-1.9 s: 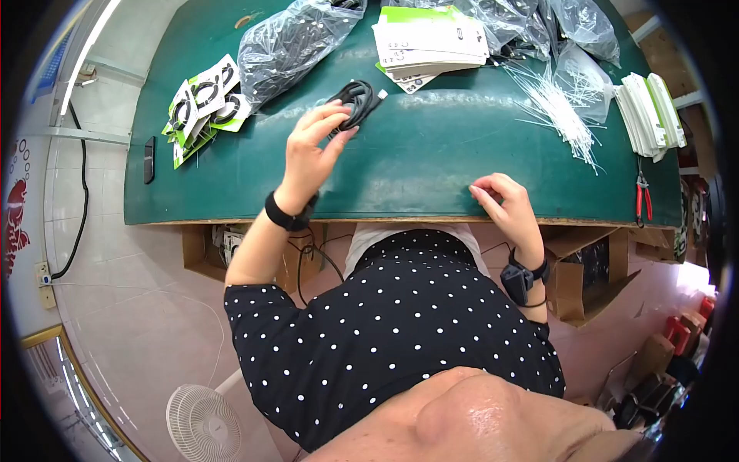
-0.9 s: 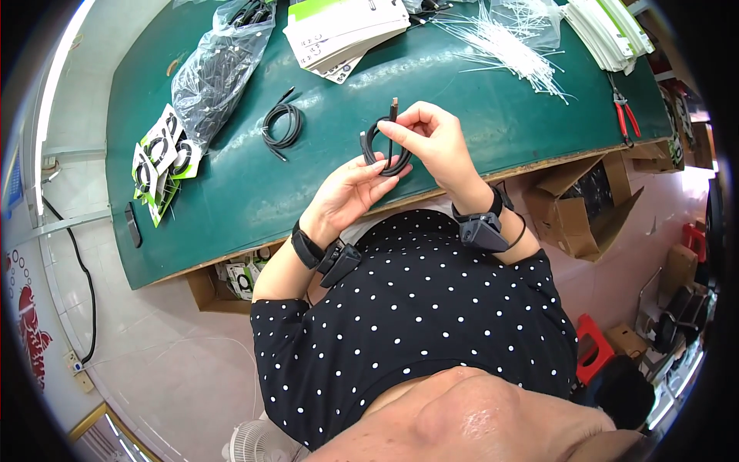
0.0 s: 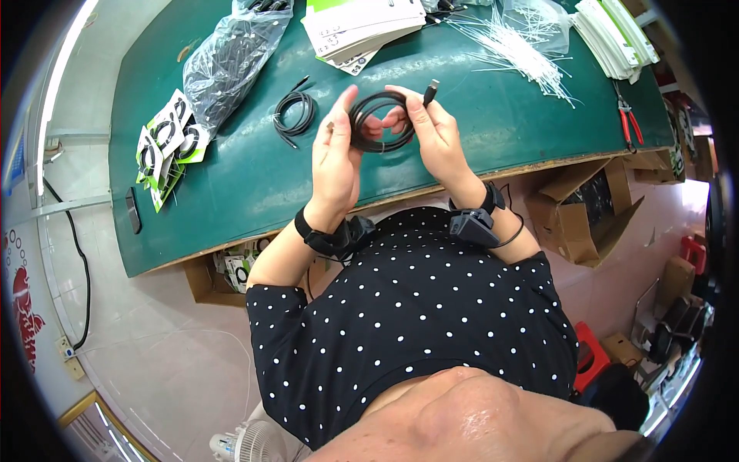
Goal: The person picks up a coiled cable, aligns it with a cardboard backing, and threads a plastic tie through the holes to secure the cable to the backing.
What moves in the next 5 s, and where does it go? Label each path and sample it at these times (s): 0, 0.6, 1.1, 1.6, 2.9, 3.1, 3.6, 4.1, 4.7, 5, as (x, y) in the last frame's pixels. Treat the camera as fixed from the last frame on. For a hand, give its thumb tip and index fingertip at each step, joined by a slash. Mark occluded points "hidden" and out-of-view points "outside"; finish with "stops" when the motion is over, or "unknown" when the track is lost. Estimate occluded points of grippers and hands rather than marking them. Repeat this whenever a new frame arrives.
coiled black cable: (382, 121) (399, 97) (391, 104) (383, 132) (398, 162) (398, 158) (399, 161) (386, 151) (378, 140) (382, 144)
left hand: (347, 115)/(361, 98) (312, 83)/(367, 55) (304, 83)/(354, 65) (316, 98)/(363, 102) (358, 138)/(403, 136) (372, 129)/(406, 131) (380, 132)/(406, 135) (355, 117)/(378, 118) (347, 101)/(372, 96) (345, 106)/(377, 109)
right hand: (410, 101)/(392, 89) (452, 71)/(408, 56) (459, 84)/(414, 66) (416, 98)/(381, 106) (414, 123)/(425, 160) (414, 118)/(422, 154) (408, 124)/(415, 161) (414, 119)/(390, 139) (410, 129)/(392, 137) (410, 132)/(391, 143)

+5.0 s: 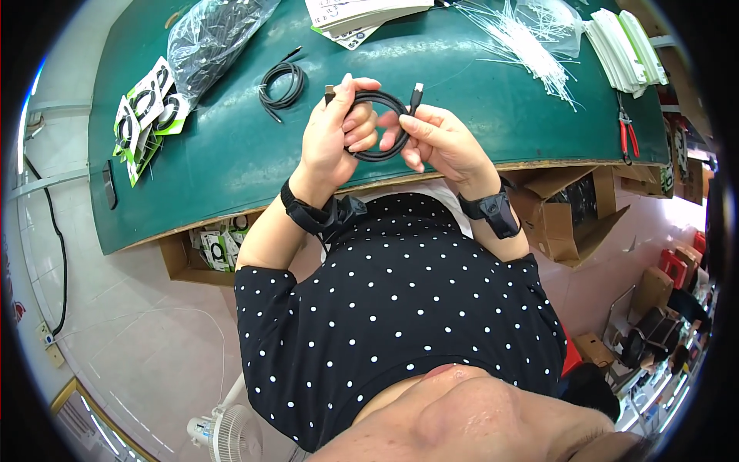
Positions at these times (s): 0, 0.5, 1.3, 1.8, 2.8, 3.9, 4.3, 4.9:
coiled black cable: (375, 125) (374, 124) (392, 130) (380, 120) (380, 111) (384, 126) (386, 123) (437, 126)
left hand: (339, 80)/(373, 87) (334, 67)/(386, 84) (389, 89)/(412, 94) (357, 79)/(380, 82) (356, 79)/(375, 78) (366, 90)/(386, 93) (358, 87)/(380, 93) (423, 73)/(445, 78)
right hand: (407, 114)/(384, 124) (406, 119)/(389, 133) (415, 104)/(416, 133) (406, 108)/(392, 109) (409, 97)/(392, 114) (410, 102)/(398, 129) (412, 97)/(400, 123) (479, 138)/(455, 148)

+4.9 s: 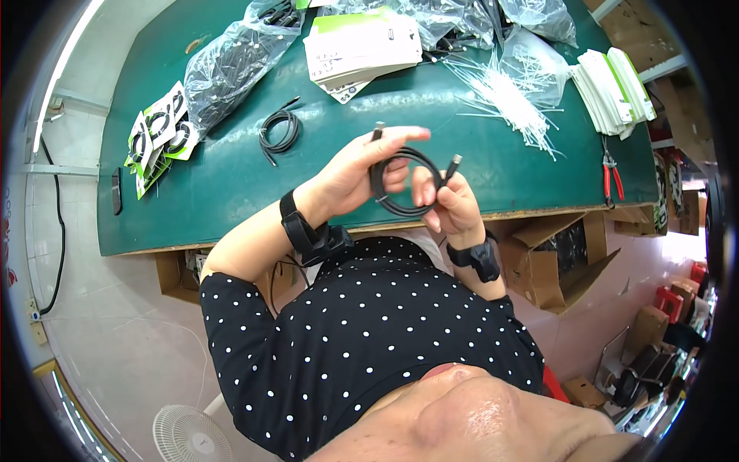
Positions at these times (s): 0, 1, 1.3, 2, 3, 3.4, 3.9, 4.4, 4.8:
coiled black cable: (405, 181) (459, 161) (442, 169) (376, 180) (368, 183) (367, 196) (367, 188) (365, 204) (363, 202)
green and white cardboard backing card: (363, 40) (378, 45) (369, 154) (370, 162) stops
left hand: (394, 133)/(416, 137) (347, 87)/(361, 65) (354, 180)/(362, 159) (318, 162)/(336, 173) (319, 165)/(325, 192) (356, 182)/(375, 170) (342, 159)/(366, 158) (353, 166)/(372, 176) (354, 161)/(372, 173)
right hand: (444, 192)/(424, 201) (489, 180)/(466, 182) (480, 187)/(457, 192) (415, 179)/(397, 192) (411, 170)/(384, 182) (386, 191)/(374, 192) (394, 171)/(373, 176) (389, 204)/(378, 203) (389, 197)/(379, 198)

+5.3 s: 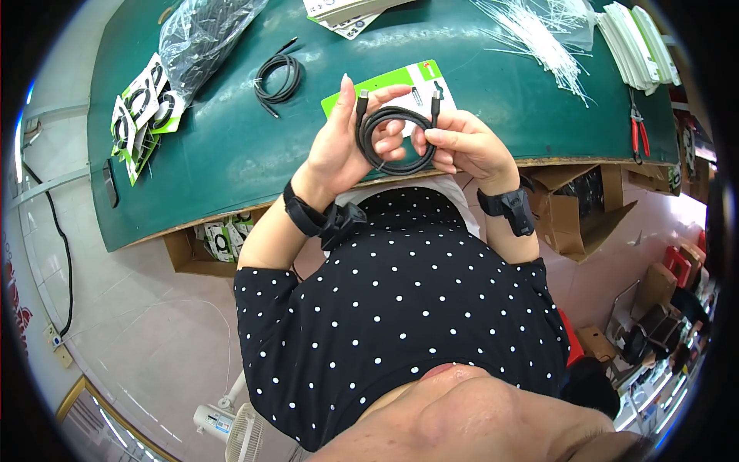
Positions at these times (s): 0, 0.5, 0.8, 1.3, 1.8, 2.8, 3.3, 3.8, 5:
coiled black cable: (396, 140) (391, 128) (399, 132) (405, 142) (400, 126) (402, 139) (429, 150) (473, 104) (398, 154)
green and white cardboard backing card: (389, 103) (389, 103) (389, 103) (389, 103) (389, 103) (389, 103) (389, 103) (396, 148) (408, 163)
left hand: (357, 79)/(412, 91) (346, 82)/(404, 82) (344, 78)/(403, 82) (383, 96)/(416, 107) (376, 87)/(395, 98) (385, 106)/(399, 111) (415, 124)/(429, 104) (386, 193)/(401, 162) (397, 204)/(404, 191)
right hand: (432, 132)/(420, 140) (420, 123)/(407, 132) (414, 123)/(409, 137) (413, 127)/(407, 140) (420, 110)/(418, 132) (422, 112)/(420, 141) (468, 141)/(465, 165) (510, 104)/(492, 122) (422, 187)/(419, 179)

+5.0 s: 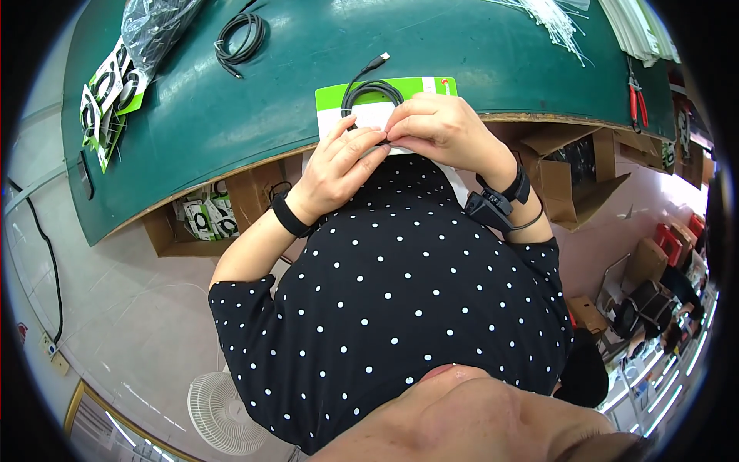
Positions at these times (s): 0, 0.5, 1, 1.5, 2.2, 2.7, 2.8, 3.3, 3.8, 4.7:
coiled black cable: (373, 106) (375, 106) (371, 105) (372, 110) (378, 63) (350, 49) hidden hidden hidden (384, 31)
green and white cardboard backing card: (386, 117) (387, 115) (395, 113) (392, 116) (399, 70) (383, 49) (376, 42) (374, 39) (374, 38) (387, 39)
white plastic zip tie: hidden hidden hidden hidden (493, 24) (398, 95) (387, 97) (382, 97) (386, 101) (370, 74)
left hand: (374, 161)/(382, 147) (374, 158)/(385, 145) (369, 151)/(381, 135) (365, 157)/(382, 140) (359, 90)/(368, 73) (349, 62)/(351, 44) (343, 56)/(344, 39) (339, 56)/(338, 37) (336, 57)/(337, 35) (348, 59)/(349, 41)
right hand: (401, 142)/(397, 132) (405, 138)/(406, 132) (465, 43)/(463, 36) (501, 0)/outside outside (394, 91)/(395, 90) (381, 89)/(382, 91) (371, 86)/(376, 89) (374, 89)/(377, 91) (374, 73)/(371, 61)

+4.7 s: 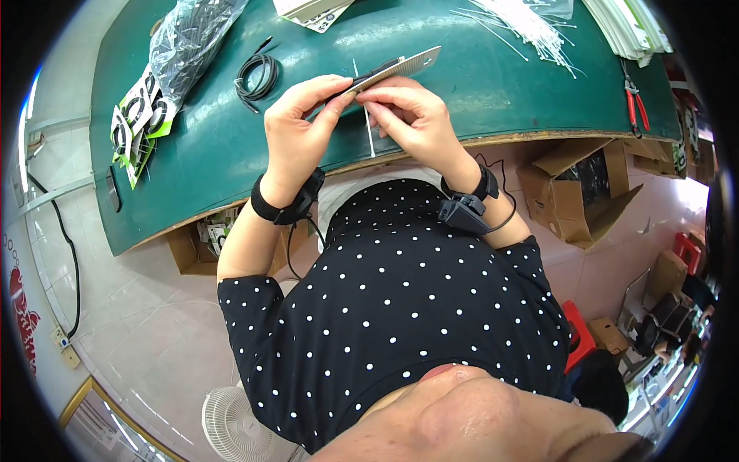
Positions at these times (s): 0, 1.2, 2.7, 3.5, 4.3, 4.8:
coiled black cable: (375, 70) (372, 69) hidden (345, 84) (335, 78) hidden
green and white cardboard backing card: (380, 77) (380, 74) (375, 88) (377, 90) (377, 70) (385, 144)
white plastic zip tie: (366, 110) (360, 84) (342, 80) (360, 79) (367, 86) (370, 107)
left hand: (347, 98)/(346, 81) (350, 92)/(350, 77) (352, 89)/(353, 72) (353, 92)/(358, 71) (348, 83)/(345, 62) (363, 120)/(372, 102)
right hand: (370, 109)/(366, 99) (369, 97)/(369, 87) (352, 79)/(341, 73) (371, 67)/(361, 57) (382, 107)/(382, 99) (391, 107)/(378, 97)

